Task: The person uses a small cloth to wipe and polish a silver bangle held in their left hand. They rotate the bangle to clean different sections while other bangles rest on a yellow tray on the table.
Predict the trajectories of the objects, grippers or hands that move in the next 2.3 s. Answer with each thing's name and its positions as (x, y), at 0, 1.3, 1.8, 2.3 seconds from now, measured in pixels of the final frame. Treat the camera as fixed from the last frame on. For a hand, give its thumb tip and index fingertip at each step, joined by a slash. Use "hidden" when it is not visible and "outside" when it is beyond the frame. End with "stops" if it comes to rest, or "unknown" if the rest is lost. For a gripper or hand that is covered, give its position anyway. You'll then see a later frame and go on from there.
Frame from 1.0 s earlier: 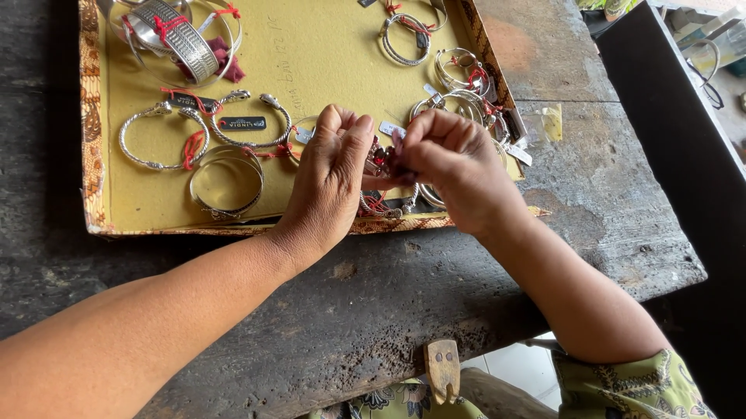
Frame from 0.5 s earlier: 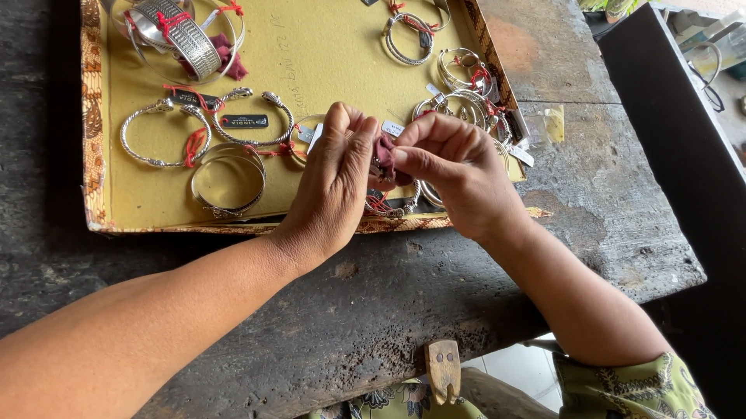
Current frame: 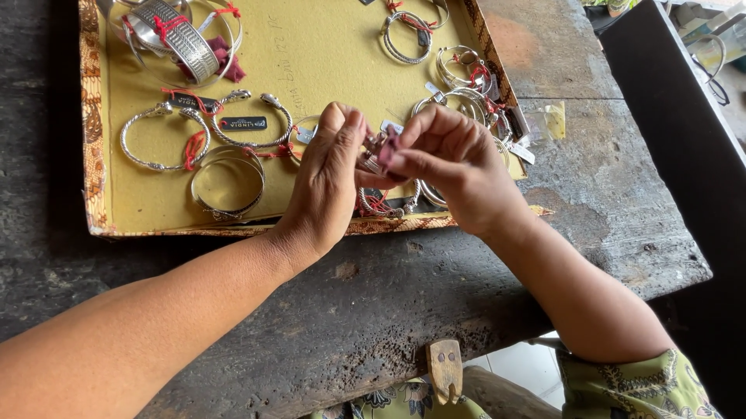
ornate silver bangle: (372, 156) (393, 121) (406, 130) (391, 131)
small maroon polishing cloth: (390, 152) (397, 111) (434, 97) (402, 119)
left hand: (354, 115)/(371, 128) (394, 146)/(403, 124) (388, 136)/(399, 146) (386, 128)/(400, 134)
right hand: (383, 158)/(393, 147) (417, 141)/(383, 105) (450, 104)/(431, 90) (410, 133)/(391, 96)

